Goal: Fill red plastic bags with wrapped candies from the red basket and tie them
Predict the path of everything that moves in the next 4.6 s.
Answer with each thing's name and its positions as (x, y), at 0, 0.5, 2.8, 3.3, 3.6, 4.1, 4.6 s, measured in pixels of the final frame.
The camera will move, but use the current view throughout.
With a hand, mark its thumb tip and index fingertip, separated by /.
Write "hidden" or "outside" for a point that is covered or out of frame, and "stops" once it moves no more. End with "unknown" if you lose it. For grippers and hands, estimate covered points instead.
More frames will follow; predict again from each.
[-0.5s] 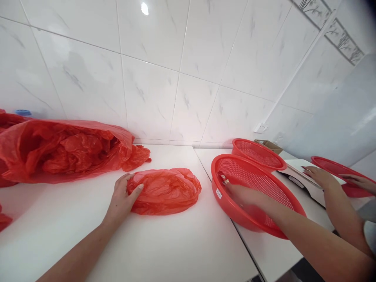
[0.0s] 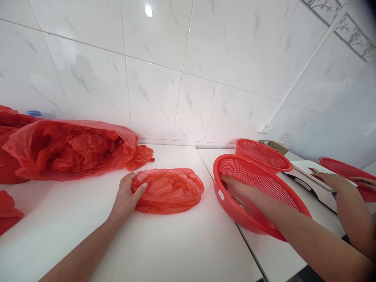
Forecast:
red plastic bag: (168, 191) (169, 190) (171, 192) (169, 195) (169, 196) (167, 196) (164, 198)
dark red candy with white pattern: (228, 179) (227, 177) (158, 190) (158, 190) (158, 190) (158, 190) hidden
maroon candy packet: (241, 204) (241, 204) hidden hidden hidden (185, 183) (153, 194)
left hand: (144, 183)/(139, 174) (145, 184)/(140, 174) (160, 210)/(161, 203) (153, 216)/(158, 209) (151, 217)/(156, 212) (153, 218)/(157, 214) (152, 212)/(152, 210)

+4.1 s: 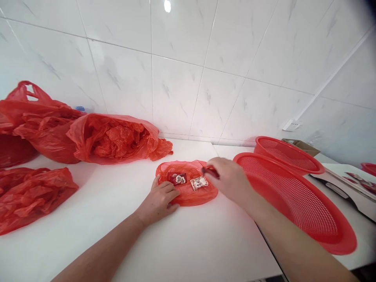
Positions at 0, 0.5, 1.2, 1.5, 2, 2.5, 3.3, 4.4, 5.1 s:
red plastic bag: (188, 185) (185, 187) (186, 187) (184, 177) (182, 171) (177, 172) (184, 173) (188, 185) (184, 185)
maroon candy packet: (210, 172) (180, 180) (180, 180) (180, 180) hidden hidden hidden hidden hidden
left hand: (176, 202)/(179, 199) (175, 197)/(175, 196) (159, 184)/(161, 175) (162, 163)/(161, 163) (161, 132)/(159, 128) unknown
right hand: (209, 171)/(210, 173) (204, 175)/(203, 171) (217, 186)/(211, 179) (216, 161)/(215, 158) (238, 135)/(235, 135) (198, 190)/(208, 157) (207, 154)/(203, 158) (183, 166)/(184, 171) (181, 172)/(180, 162)

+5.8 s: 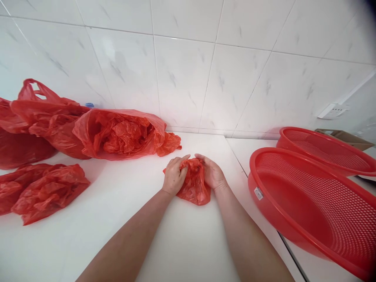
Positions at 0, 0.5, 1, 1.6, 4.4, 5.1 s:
red plastic bag: (194, 184) (199, 168) (193, 168) (166, 185) hidden hidden
red plastic bag: (170, 143) (170, 143) (170, 143) (170, 143) (170, 143) (187, 154)
left hand: (185, 165)/(191, 156) (171, 159)/(176, 158) (183, 164)/(179, 151) (157, 180)/(158, 174) (51, 153)/(67, 148) (184, 163)/(186, 157)
right hand: (203, 162)/(198, 157) (223, 162)/(220, 159) (205, 162)/(202, 162) (201, 165)/(199, 163) (185, 171)/(182, 166) (199, 157)/(205, 150)

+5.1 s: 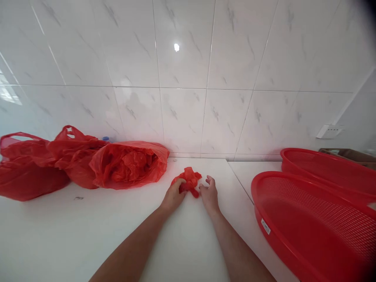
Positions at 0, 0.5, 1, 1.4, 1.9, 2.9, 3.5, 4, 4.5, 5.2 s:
red plastic bag: (189, 181) (186, 185) (191, 183) (195, 181) (192, 177) (185, 185) (195, 187) (187, 191) (193, 193) (189, 184)
left hand: (186, 191)/(188, 184) (175, 180)/(175, 182) unknown
right hand: (201, 184)/(206, 176) (210, 183)/(211, 185) (209, 183)/(206, 183) (202, 189)/(203, 184) (212, 189)/(215, 188) (191, 196)/(191, 194) (212, 184)/(209, 185) (202, 196)/(202, 191) (230, 179)/(223, 182) (217, 184)/(216, 181)

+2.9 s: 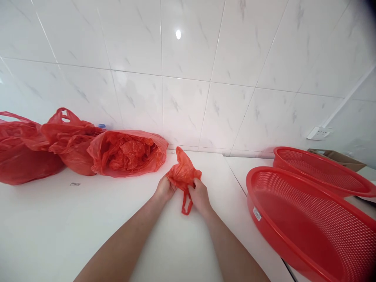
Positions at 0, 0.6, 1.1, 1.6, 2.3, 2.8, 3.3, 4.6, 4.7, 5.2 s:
red plastic bag: (184, 175) (194, 177) (187, 180) (192, 182) (188, 174) (186, 182) (192, 186) (190, 190) stops
right hand: (190, 185)/(190, 184) (211, 175)/(207, 176) (201, 186)/(200, 181) (228, 171)/(221, 174) (215, 175)/(215, 172) (192, 190)/(201, 192) (194, 193)/(196, 185) (193, 183)/(190, 179) (187, 189)/(188, 182) (188, 192)/(189, 180)

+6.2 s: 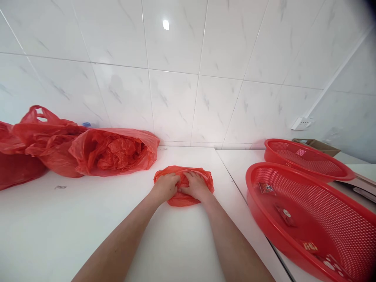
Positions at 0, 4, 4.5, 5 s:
bunch of red wrapped candies: (276, 201) hidden hidden (267, 177)
left hand: (173, 184)/(177, 187) (164, 171)/(163, 171) stops
right hand: (180, 189)/(183, 173) (352, 182)/(368, 197) unknown

